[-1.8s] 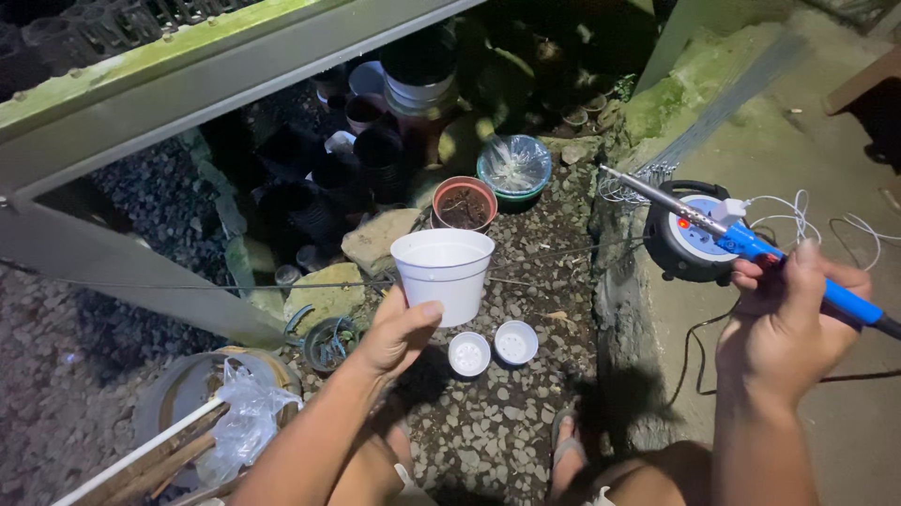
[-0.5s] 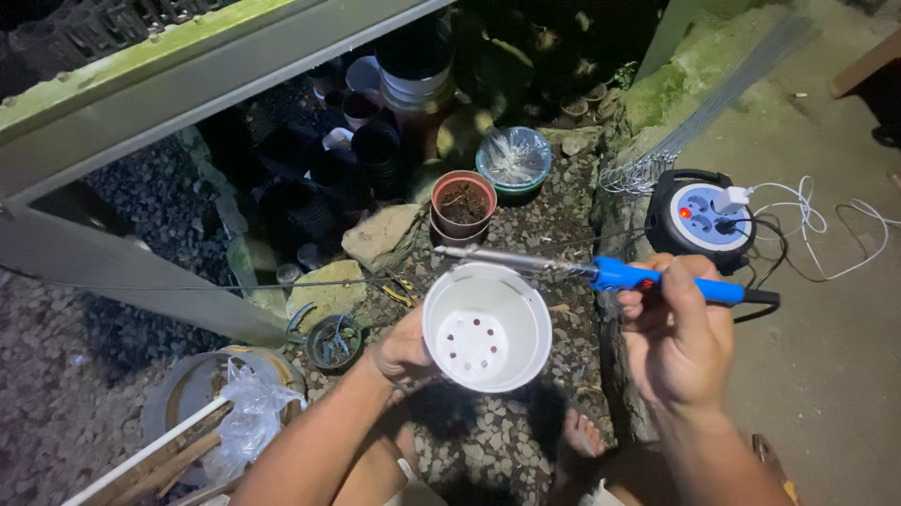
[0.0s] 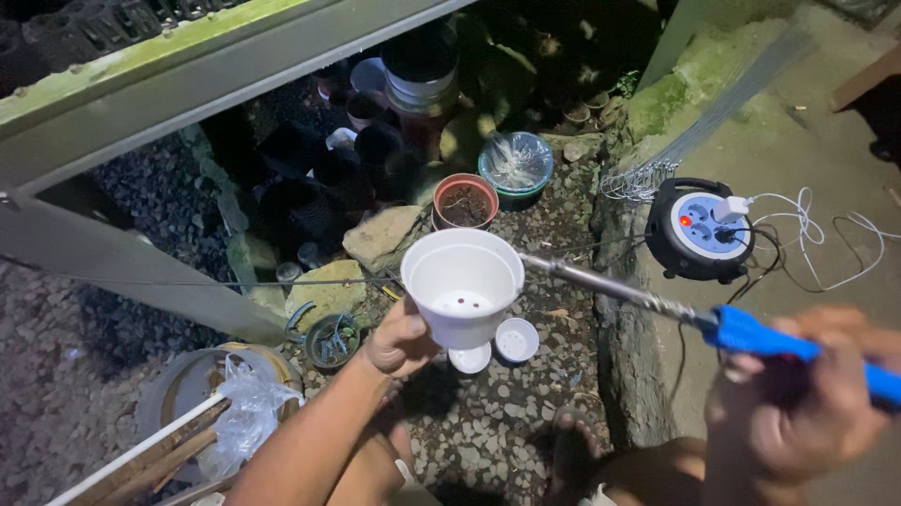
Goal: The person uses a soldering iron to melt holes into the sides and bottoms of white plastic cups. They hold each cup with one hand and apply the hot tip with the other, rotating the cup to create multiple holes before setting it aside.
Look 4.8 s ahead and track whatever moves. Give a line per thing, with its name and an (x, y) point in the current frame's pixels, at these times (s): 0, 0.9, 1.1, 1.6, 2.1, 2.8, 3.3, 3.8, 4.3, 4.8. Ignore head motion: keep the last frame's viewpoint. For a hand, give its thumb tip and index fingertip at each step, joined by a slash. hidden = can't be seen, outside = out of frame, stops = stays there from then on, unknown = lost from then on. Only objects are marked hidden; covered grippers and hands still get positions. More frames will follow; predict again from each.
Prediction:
blue soldering iron: (735, 329) (674, 405) (674, 404) (670, 401) (665, 398) (659, 396) (654, 392) (638, 381) (641, 363) (770, 318)
white plastic cup: (462, 287) (453, 275) (453, 275) (454, 276) (450, 273) (450, 270) (452, 270) (445, 263) (441, 261) (420, 256)
left hand: (420, 326)/(460, 273) (433, 320)/(451, 261) (434, 322)/(451, 260) (434, 322)/(450, 259) (441, 323)/(448, 256) (444, 322)/(448, 257) (447, 323)/(450, 255) (436, 314)/(438, 247) (439, 312)/(430, 241) (395, 290)/(431, 252)
right hand: (820, 350)/(816, 353) (770, 425)/(761, 431) (765, 429)/(761, 434) (767, 433)/(772, 443) (751, 427)/(766, 436) (728, 417)/(768, 427) (712, 414)/(757, 422) (680, 431)/(726, 418) (717, 395)/(738, 388) (872, 346)/(844, 358)

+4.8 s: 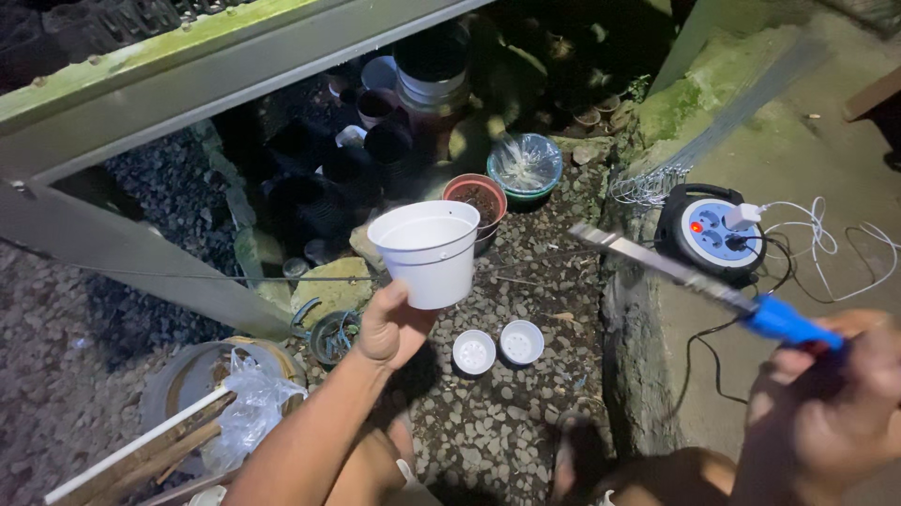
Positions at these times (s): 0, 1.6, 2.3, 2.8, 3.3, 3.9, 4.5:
blue soldering iron: (771, 318) hidden hidden (748, 167) (706, 172) (591, 142) (437, 44)
white plastic cup: (425, 253) outside outside stops
left hand: (401, 285)/(436, 249) outside (237, 499)/(213, 505) (514, 387)/(563, 388) (524, 398)/(536, 409) (546, 303)/(555, 284) (485, 277)/(480, 259)

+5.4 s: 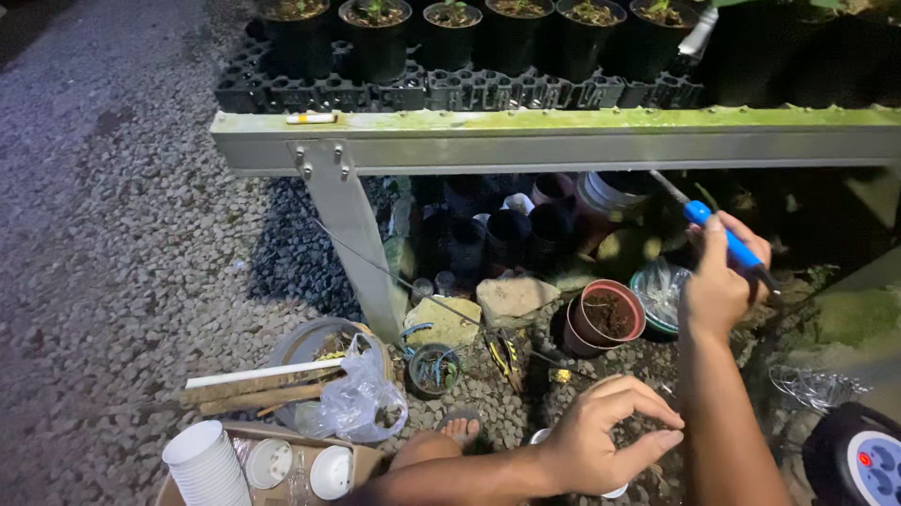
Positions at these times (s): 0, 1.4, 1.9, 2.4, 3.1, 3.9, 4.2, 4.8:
blue soldering iron: (698, 214) (694, 231) (694, 233) (697, 231) (700, 229) (667, 183) (672, 205) (716, 189)
cigarette: (311, 118) (307, 120) (265, 98) (205, 74) (238, 84) (253, 76) stops
left hand: (671, 438)/(665, 427) (291, 134)/(292, 113) (252, 107)/(249, 83) (194, 87)/(196, 58) (221, 93)/(228, 64) (229, 100)/(226, 60) (212, 96)/(215, 64) (371, 203)/(381, 174)
right hand: (718, 227)/(725, 225) (706, 242)/(712, 239) (715, 245)/(719, 244) (716, 244)/(726, 242) (721, 247)/(736, 245) (673, 219)/(686, 204) (673, 228)/(685, 213) (752, 208)/(748, 201)

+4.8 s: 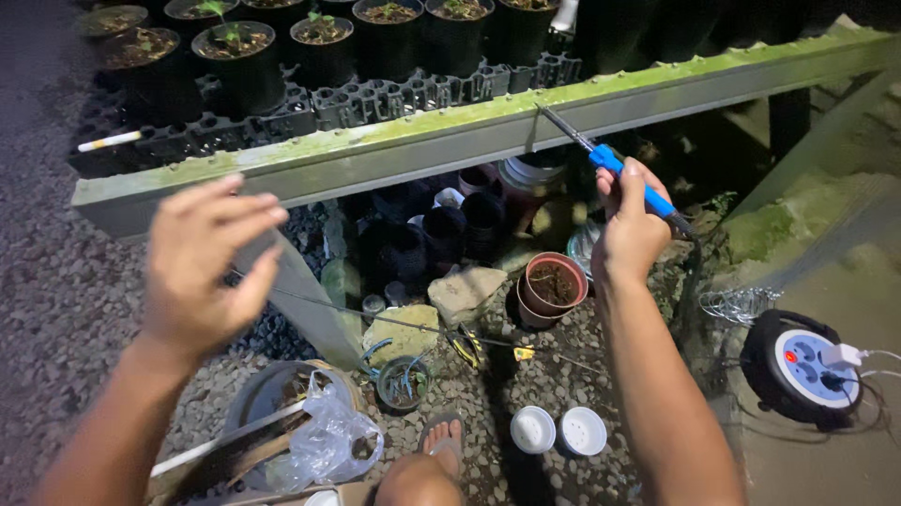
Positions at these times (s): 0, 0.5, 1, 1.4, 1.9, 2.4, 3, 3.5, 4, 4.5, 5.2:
blue soldering iron: (604, 157) (750, 274) (849, 369) (852, 380) (831, 373) (818, 364) (809, 347) (769, 340) (842, 367) outside outside
white plastic cup: (583, 430) (583, 430) (583, 430) (583, 430) (583, 430) (580, 405) (630, 415) (707, 413) (693, 393) (676, 358) (676, 359)
left hand: (274, 248)/(273, 218) (471, 340)/(486, 317) (589, 411)/(586, 399) (555, 396)/(550, 392) (563, 391)/(557, 389) (560, 380)/(556, 385) (613, 389)/(609, 383) (673, 425)/(669, 393) (681, 438)/(653, 355) (659, 398)/(630, 324) (661, 404)/(629, 326)
right hand: (636, 169)/(632, 163) (802, 281)/(799, 288) outside outside (873, 401)/(888, 407) (857, 391)/(869, 394) (838, 371)/(847, 370) (786, 361)/(802, 363) (885, 397)/(900, 398) outside outside

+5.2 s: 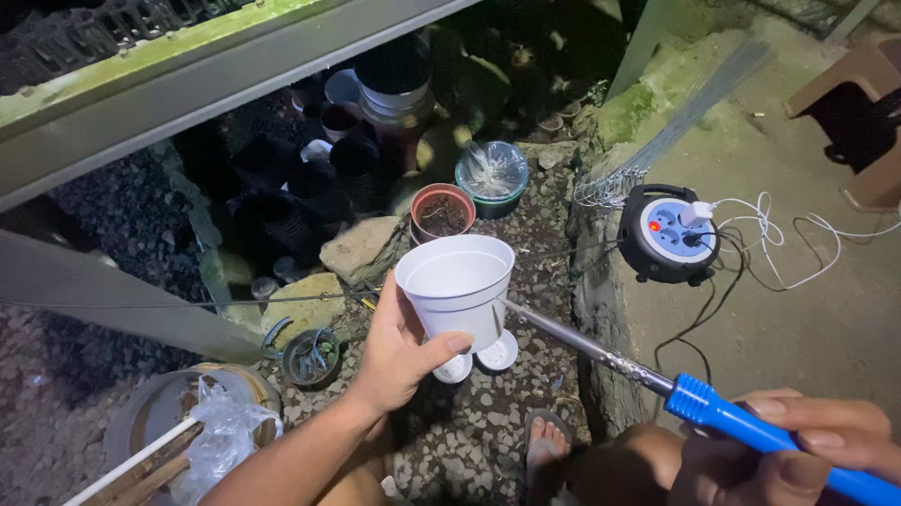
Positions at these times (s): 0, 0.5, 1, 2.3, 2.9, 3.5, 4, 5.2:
blue soldering iron: (693, 402) (689, 400) (685, 397) (661, 380) (650, 377) (709, 374) (758, 304) (755, 263)
white plastic cup: (458, 290) (460, 292) (459, 292) (444, 281) (439, 280) (431, 273) (427, 272) (452, 290)
left hand: (464, 341)/(438, 260) (467, 343)/(440, 261) (467, 343)/(439, 261) (460, 334)/(420, 253) (457, 332)/(415, 247) (445, 320)/(411, 245) (405, 293)/(418, 254) (452, 329)/(440, 264)
right hand: (801, 440)/(787, 428) (793, 437)/(791, 436) (787, 437)/(773, 434) (723, 432)/(756, 432) (719, 413)/(751, 410) (808, 396)/(798, 404) (838, 349)/(828, 352) (798, 303)/(810, 305)

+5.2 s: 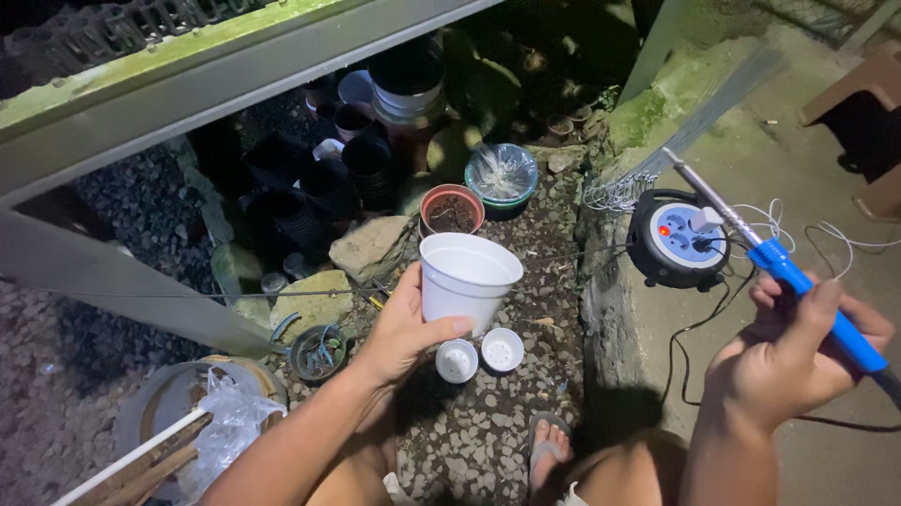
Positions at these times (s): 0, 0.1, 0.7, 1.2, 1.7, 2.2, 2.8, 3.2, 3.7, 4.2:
blue soldering iron: (773, 260) (755, 268) (616, 374) (600, 376) (665, 377) (669, 394) (657, 385) (656, 384) (652, 378) (645, 370)
white plastic cup: (466, 282) (472, 278) (479, 299) (480, 292) (469, 266) (469, 255) (469, 256) (469, 256) (466, 251) (462, 248)
left hand: (465, 323)/(453, 258) (464, 329)/(453, 256) (432, 346)/(461, 279) (426, 323)/(464, 272) (428, 291)/(456, 252) (437, 284)/(448, 242) (439, 286)/(446, 245) (439, 288)/(445, 247) (442, 288)/(436, 247) (442, 287)/(434, 245)
right hand: (818, 301)/(830, 304) (808, 310)/(819, 315) (686, 418)/(711, 404) (659, 428)/(690, 414) (724, 422)/(754, 416) (748, 431)/(768, 442) (729, 416)/(754, 428) (731, 417)/(754, 429) (722, 409)/(744, 414) (709, 410)/(732, 418)

